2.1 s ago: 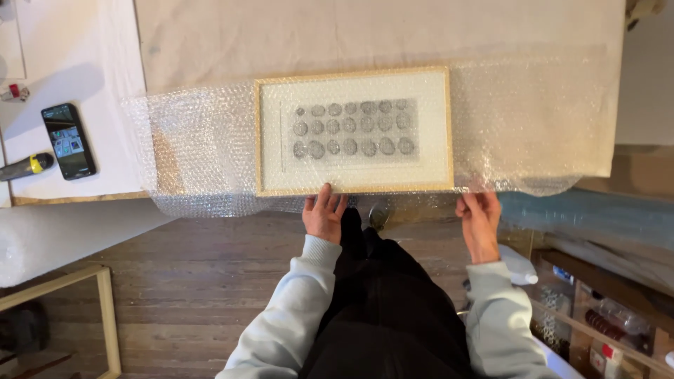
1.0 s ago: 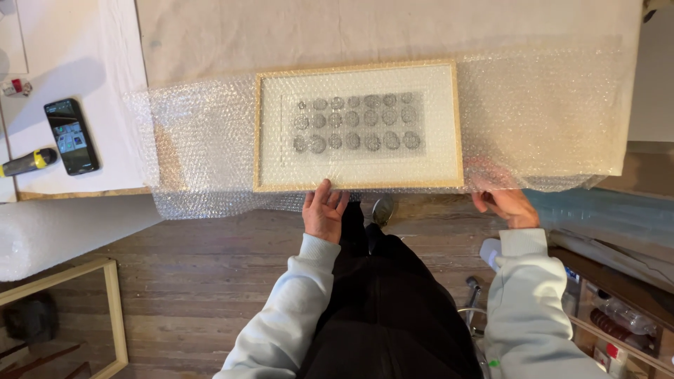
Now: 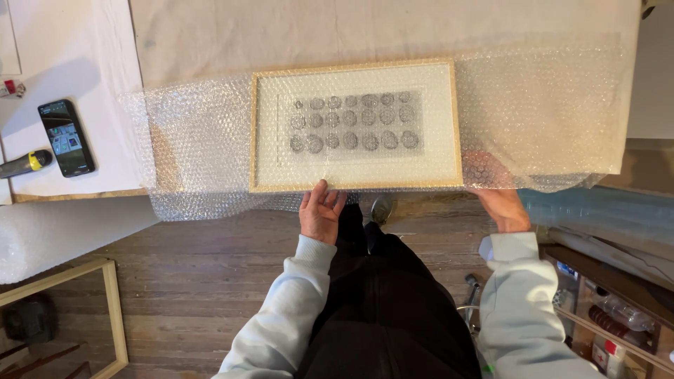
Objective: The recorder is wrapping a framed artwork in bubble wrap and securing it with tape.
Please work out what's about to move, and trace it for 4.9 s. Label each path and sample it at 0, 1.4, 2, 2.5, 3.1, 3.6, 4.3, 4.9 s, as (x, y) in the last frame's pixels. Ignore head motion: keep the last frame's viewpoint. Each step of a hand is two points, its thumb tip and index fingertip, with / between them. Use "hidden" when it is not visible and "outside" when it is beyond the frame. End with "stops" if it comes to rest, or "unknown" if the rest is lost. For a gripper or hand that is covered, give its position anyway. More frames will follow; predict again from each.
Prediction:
wood-framed print of grey ovals: (355, 126) (364, 122) (370, 126) (373, 126) (376, 123) (372, 123) (380, 123) (383, 113)
bubble wrap sheet: (366, 131) (375, 125) (377, 129) (380, 128) (379, 129) (379, 128) (385, 127) (377, 117)
left hand: (322, 186)/(319, 188) (335, 188)/(338, 188) (271, 201)/(268, 201) (271, 183)/(267, 172) (269, 195)/(270, 182) (278, 184)/(272, 177) (260, 184)/(261, 178) (209, 197)/(215, 201)
right hand: (469, 186)/(477, 158) (466, 170)/(467, 158) (482, 165)/(484, 162) (486, 168)/(485, 168) (474, 174)/(473, 167) (467, 176)/(471, 161) (473, 172)/(481, 156) (482, 172)/(489, 160)

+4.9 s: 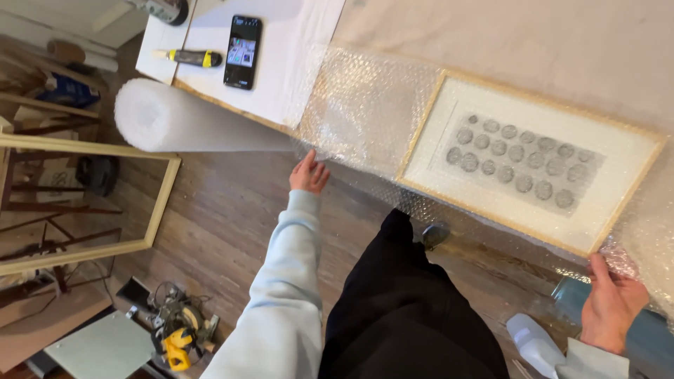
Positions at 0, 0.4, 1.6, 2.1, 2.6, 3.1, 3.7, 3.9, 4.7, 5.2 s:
wood-framed print of grey ovals: (524, 161) (523, 165) (520, 165) (520, 167) (522, 171) (524, 173) (509, 172) (515, 163) stops
bubble wrap sheet: (511, 161) (507, 165) (506, 166) (506, 167) (507, 171) (508, 174) (494, 176) (510, 176) (525, 166) (523, 164)
left hand: (310, 157)/(311, 162) (293, 165)/(296, 162) (284, 135)/(285, 138) (289, 142)/(287, 139) (284, 148)/(276, 133) (286, 149)/(276, 132) (444, 225)/(456, 214) (540, 295)/(579, 276) (541, 275)/(574, 248) (541, 275)/(574, 249)
right hand: (593, 264)/(607, 256) (594, 267)/(602, 263) (594, 268)/(600, 262) (594, 269)/(599, 264) (594, 273)/(601, 266) (595, 278)/(601, 272) (576, 273)/(584, 262) (584, 276)/(594, 266) outside outside

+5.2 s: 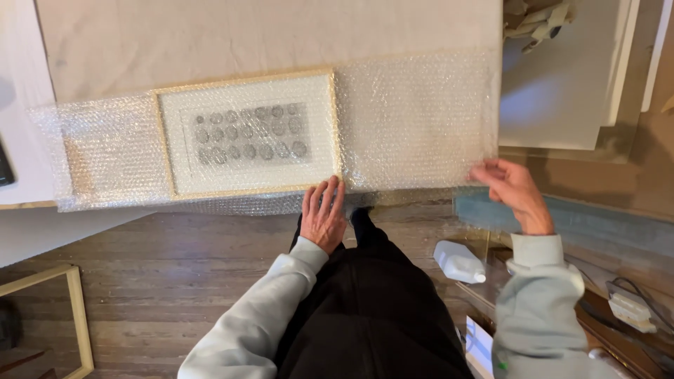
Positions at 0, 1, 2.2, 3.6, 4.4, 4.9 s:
left hand: (339, 215)/(341, 183) (341, 210)/(340, 177) (146, 200)/(148, 198) (280, 227)/(284, 200) (283, 223)/(284, 191) (287, 222)/(287, 191)
right hand: (478, 172)/(475, 169) (375, 217)/(370, 209) (356, 182)/(356, 183) (312, 187)/(317, 185) (365, 192)/(376, 188) (417, 184)/(438, 184)

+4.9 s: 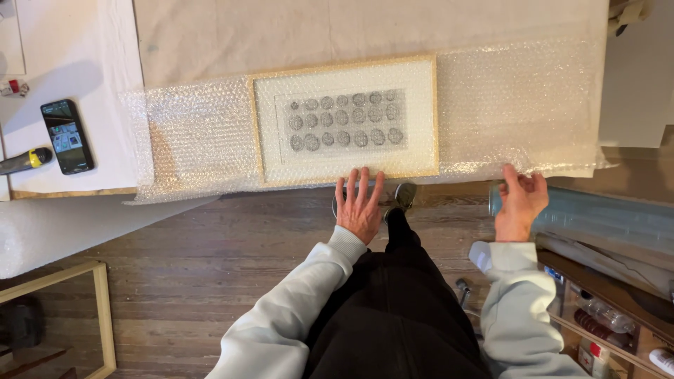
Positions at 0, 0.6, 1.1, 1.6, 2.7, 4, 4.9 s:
bubble wrap sheet: (358, 122) (362, 122) (295, 122) (291, 126) (301, 127) (288, 145) (274, 134)
left hand: (373, 206)/(380, 173) (393, 207)/(389, 168) (393, 203)/(390, 176) (372, 206)/(371, 181) (341, 196)/(310, 173) (348, 180)/(324, 175) (327, 164)/(285, 172)
right hand: (507, 169)/(526, 171) (514, 157)/(534, 148) (380, 174)/(377, 156) (367, 178)/(360, 162) (363, 184)/(348, 168) (352, 93)/(332, 89) (253, 177)/(248, 165)

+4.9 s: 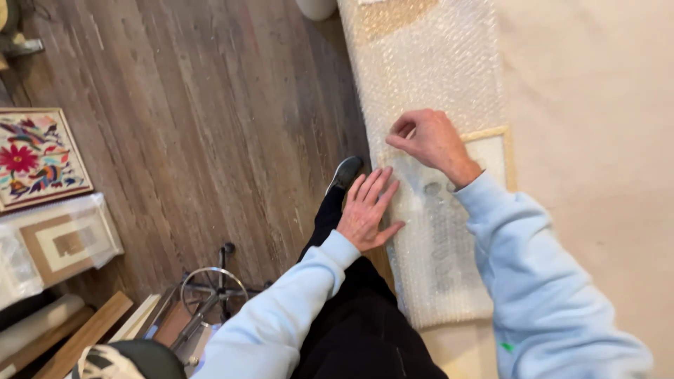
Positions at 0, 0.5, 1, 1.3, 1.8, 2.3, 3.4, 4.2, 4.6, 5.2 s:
bubble wrap sheet: (442, 168) (447, 174) (444, 173) (463, 176) (476, 215) (474, 228) (485, 225) (482, 219) (479, 217) (474, 209)
left hand: (404, 224)/(398, 180) (406, 233)/(399, 163) (406, 235)/(399, 165) (410, 231)/(405, 165) (414, 218)/(409, 163) (422, 214)/(411, 149) (414, 208)/(432, 155) (408, 207)/(430, 197) (413, 223)/(405, 209) (410, 213)/(398, 197)
right hand: (392, 140)/(405, 130) (412, 98)/(432, 72) outside (588, 64)/(596, 56) (596, 203)/(579, 190) (532, 269)/(499, 253) (445, 257)/(433, 238) (435, 258)/(424, 236) (429, 258)/(423, 234) (508, 221)/(542, 217)

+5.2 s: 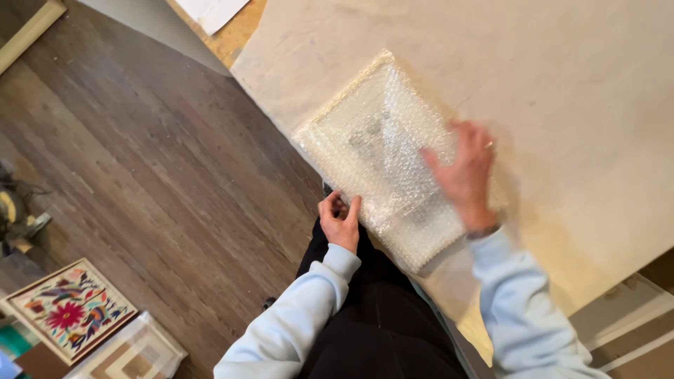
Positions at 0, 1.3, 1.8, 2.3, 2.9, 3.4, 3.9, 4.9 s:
wood-framed print of grey ovals: (396, 163) (396, 166) (366, 185) (355, 183) (351, 172) (354, 187) (349, 185) (364, 205)
bubble wrap sheet: (396, 162) (396, 167) (371, 183) (360, 179) (359, 174) (359, 189) (351, 187) (369, 208)
left hand: (358, 199)/(342, 193) (355, 201)/(344, 198) (405, 235)/(396, 226) (406, 227)/(399, 223) (400, 259)/(402, 265) (325, 168)/(321, 150) (316, 155)/(310, 133) (249, 13)/outside
right hand: (418, 155)/(438, 134) (440, 143)/(455, 139) (348, 131)/(351, 120) (317, 159)/(314, 143) (325, 141)/(327, 135) (355, 150)/(371, 132) (380, 218)/(394, 225) (399, 241)/(398, 251)

